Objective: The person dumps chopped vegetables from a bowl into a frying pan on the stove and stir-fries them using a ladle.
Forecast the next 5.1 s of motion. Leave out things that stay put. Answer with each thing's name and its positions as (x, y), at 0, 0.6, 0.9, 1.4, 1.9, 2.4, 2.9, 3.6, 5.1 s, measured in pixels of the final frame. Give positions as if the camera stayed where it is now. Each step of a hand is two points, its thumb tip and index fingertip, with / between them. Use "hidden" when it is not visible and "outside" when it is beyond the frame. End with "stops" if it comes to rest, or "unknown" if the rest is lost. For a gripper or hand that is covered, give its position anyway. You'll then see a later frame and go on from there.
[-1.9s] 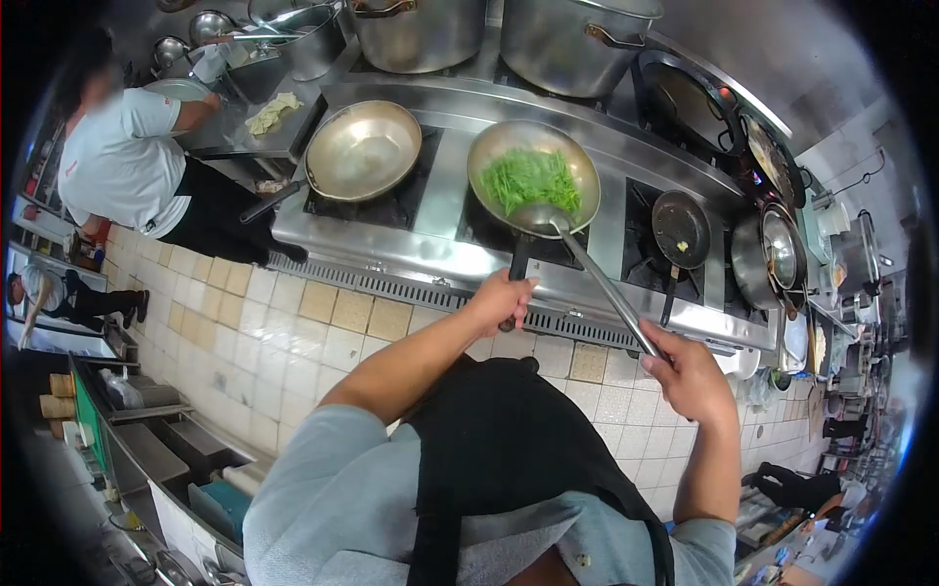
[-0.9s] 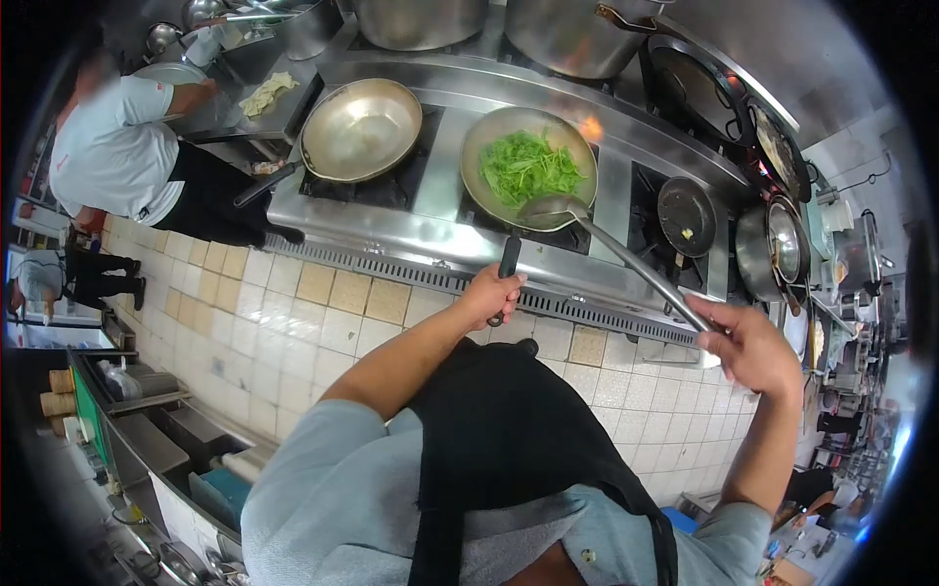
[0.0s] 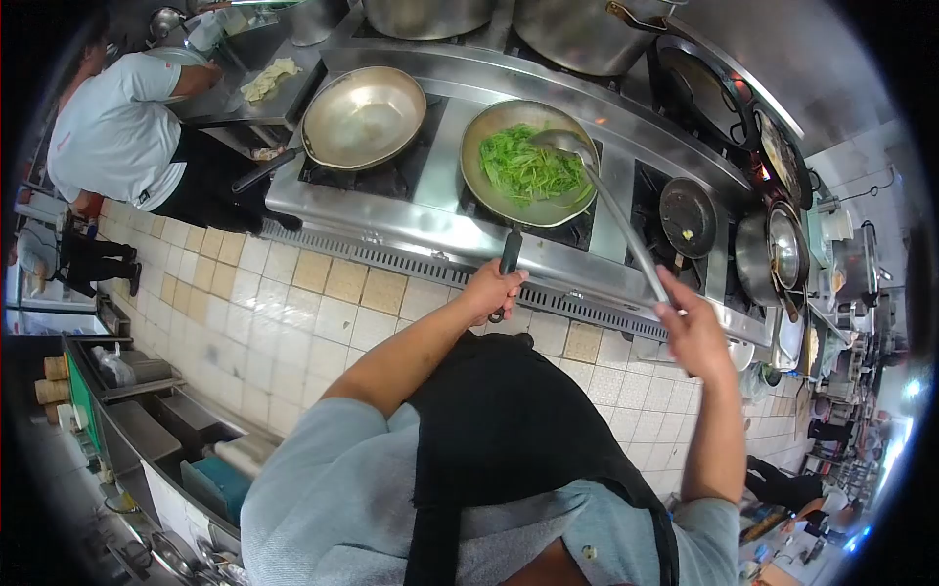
steel frying pan with black handle, containing greens: (531, 164) (533, 164) (533, 167) (548, 178) (544, 168) (541, 160) (537, 164) (539, 163) (537, 173)
long steel ladle: (615, 211) (589, 252) (578, 262) (596, 242) (596, 247) (594, 257) (607, 225) (564, 240) (590, 225)
left hand: (526, 275)/(517, 277) (527, 273)/(518, 275) (532, 275)/(522, 279) (533, 291)/(522, 293) (535, 280)/(524, 282) (537, 264)/(527, 269) (531, 267)/(519, 272) (530, 265)/(520, 268) (535, 293)/(523, 299)
right hand: (654, 311)/(657, 276) (610, 342)/(617, 306) (639, 375)/(635, 332) (626, 338)/(634, 301) (634, 345)/(641, 306) (636, 351)/(636, 318) (632, 333)/(639, 300) (592, 321)/(597, 290) (617, 321)/(623, 290)

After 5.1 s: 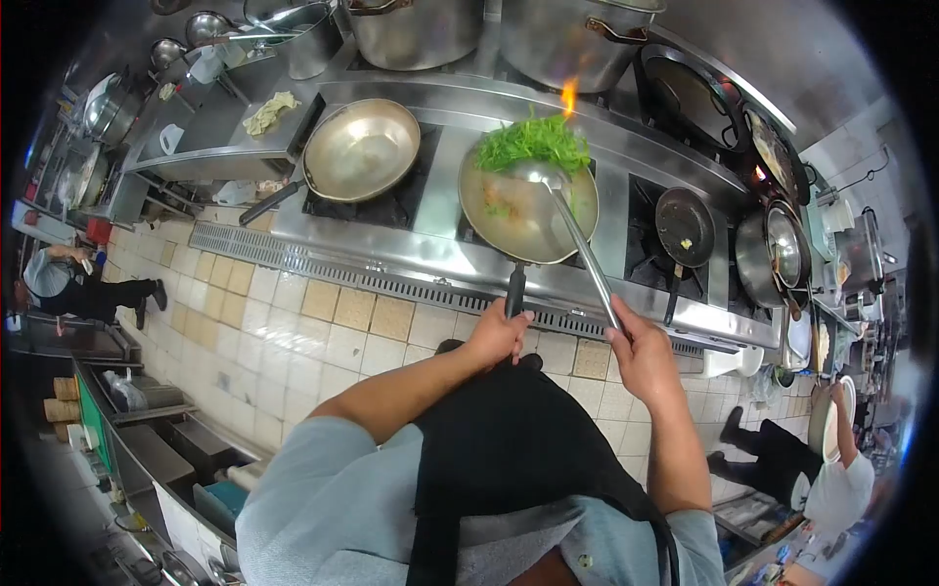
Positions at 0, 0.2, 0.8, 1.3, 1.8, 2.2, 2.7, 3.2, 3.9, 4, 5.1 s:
steel frying pan with black handle, containing greens: (528, 196) (525, 176) (529, 183) (527, 186) (523, 191) (523, 196) (522, 199) (524, 194) (532, 189) stops
long steel ladle: (581, 243) (585, 264) (576, 243) (596, 234) (563, 284) (567, 243) (568, 251) (576, 248) (569, 247) (566, 259) (602, 266)
left hand: (533, 314)/(521, 320) (533, 281)/(521, 288) (531, 299)/(520, 301) (526, 288)/(517, 294) (523, 293)/(513, 298) (516, 309)/(504, 314) (513, 310)/(502, 312) (515, 301)/(503, 303) (485, 293)/(496, 310) (478, 298)/(496, 314) (529, 276)/(525, 285)
right hand: (613, 336)/(617, 305) (635, 357)/(635, 326) (606, 330)/(611, 299) (616, 313)/(621, 285) (622, 386)/(617, 351) (587, 340)/(597, 305) (594, 347)/(602, 313) (599, 356)/(607, 321) (590, 325)/(594, 294) (597, 334)/(599, 303) (658, 360)/(651, 325)

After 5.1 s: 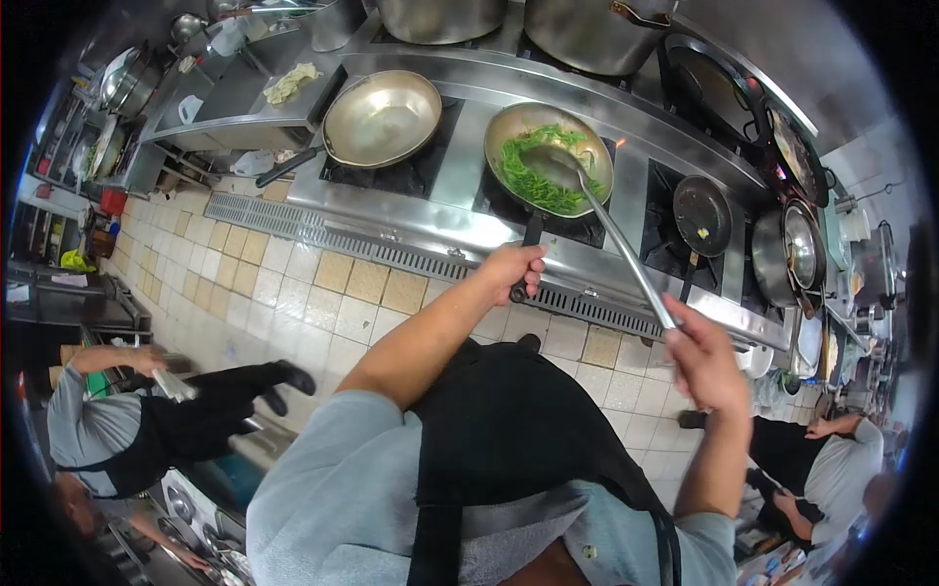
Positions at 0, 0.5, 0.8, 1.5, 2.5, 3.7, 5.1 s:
steel frying pan with black handle, containing greens: (549, 160) (547, 170) (551, 156) (557, 173) (553, 170) (557, 184) (555, 176)
long steel ladle: (618, 239) (588, 224) (600, 235) (606, 258) (604, 244) (609, 237) (577, 256)
left hand: (544, 248)/(540, 257) (542, 285)/(530, 291) (547, 262)/(537, 268) (549, 276)/(537, 281) (537, 268)/(526, 273) (544, 296)/(532, 300) (541, 276)/(530, 278)
right hand: (670, 338)/(665, 303) (610, 318)/(619, 284) (627, 327)/(635, 293) (637, 353)/(641, 324) (662, 327)/(658, 289) (632, 335)/(640, 300) (590, 343)/(601, 315)

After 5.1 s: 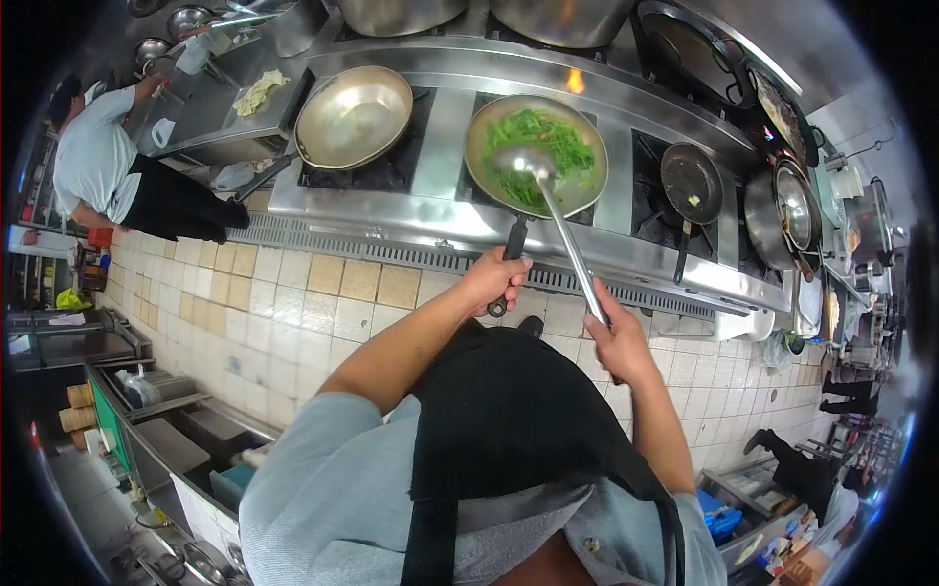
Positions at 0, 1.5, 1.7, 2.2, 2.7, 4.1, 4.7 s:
long steel ladle: (566, 237) (590, 222) (590, 240) (585, 218) (592, 266) (584, 228) (584, 227)
right hand: (588, 325)/(596, 294) (611, 310)/(617, 274) (621, 339)/(624, 301) (617, 310)/(620, 269) (618, 354)/(618, 322) (610, 315)/(615, 279) (583, 298)/(592, 268)

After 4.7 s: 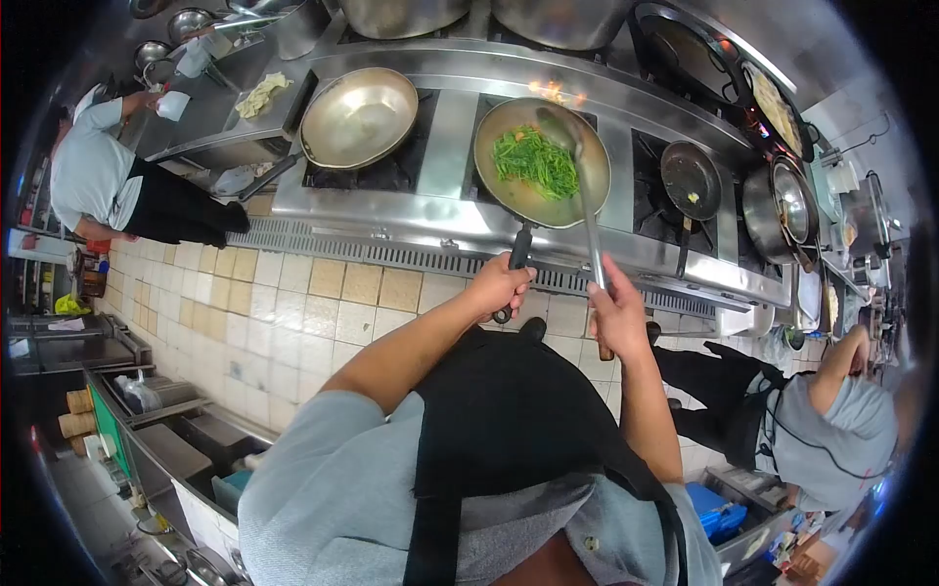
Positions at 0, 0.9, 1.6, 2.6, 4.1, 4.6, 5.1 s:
long steel ladle: (590, 223) (588, 222) (581, 252) (603, 231) (580, 225) (586, 225) (598, 251)
left hand: (535, 271)/(526, 270) (529, 276)/(518, 278) (526, 257)/(514, 262) (447, 292)/(461, 306) (380, 388)/(386, 393) (478, 260)/(492, 272) (546, 253)/(537, 256)
right hand: (591, 291)/(598, 263) (609, 324)/(617, 285) (616, 350)/(622, 310) (645, 314)/(646, 279) (611, 303)/(613, 267) (619, 302)/(620, 266) (647, 338)/(645, 298)

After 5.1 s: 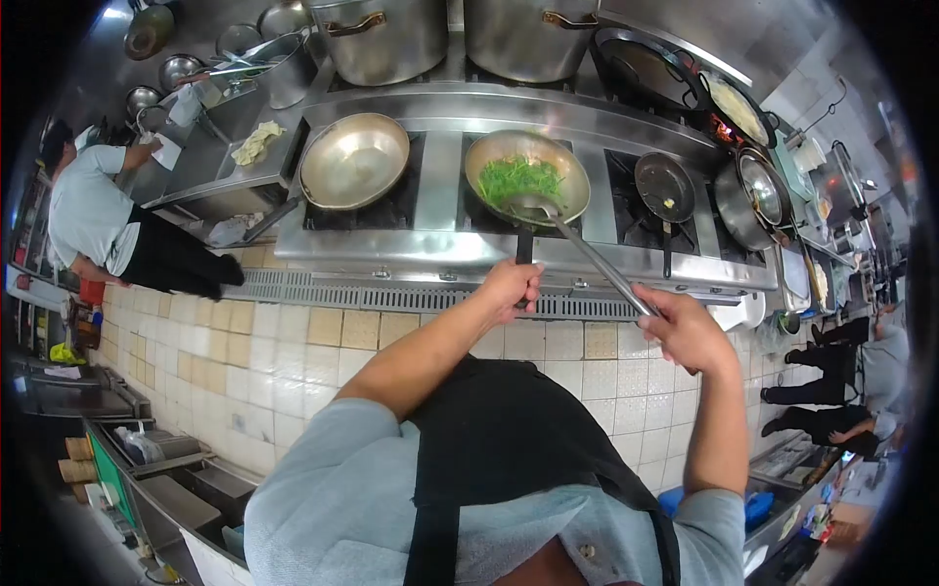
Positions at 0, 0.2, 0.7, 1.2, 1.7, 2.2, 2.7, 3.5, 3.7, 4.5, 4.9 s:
steel frying pan with black handle, containing greens: (527, 177) (527, 177) (530, 192) (535, 198) (530, 190) (525, 188) (533, 186) (538, 187) (534, 169) (527, 174) (527, 175)
long steel ladle: (590, 253) (570, 227) (579, 231) (589, 246) (596, 235) (579, 244) (601, 263) (595, 251) (584, 223) (570, 224) (573, 228)
left hand: (542, 266)/(534, 271) (541, 278)/(532, 284) (544, 307)/(534, 311) (542, 307)/(533, 314) (536, 294)/(527, 296) (531, 293)/(522, 296) (543, 284)/(533, 291) (540, 293)/(529, 298) (540, 281)/(530, 284) (533, 259)/(529, 266) (498, 272)/(514, 284)
right hand: (646, 323)/(637, 288) (599, 301)/(601, 269) (615, 315)/(617, 281) (629, 328)/(629, 293) (634, 328)/(636, 295) (638, 317)/(631, 278) (658, 342)/(653, 306) (643, 327)/(642, 295) (624, 311)/(626, 281) (591, 297)/(597, 270) (604, 319)/(614, 290)

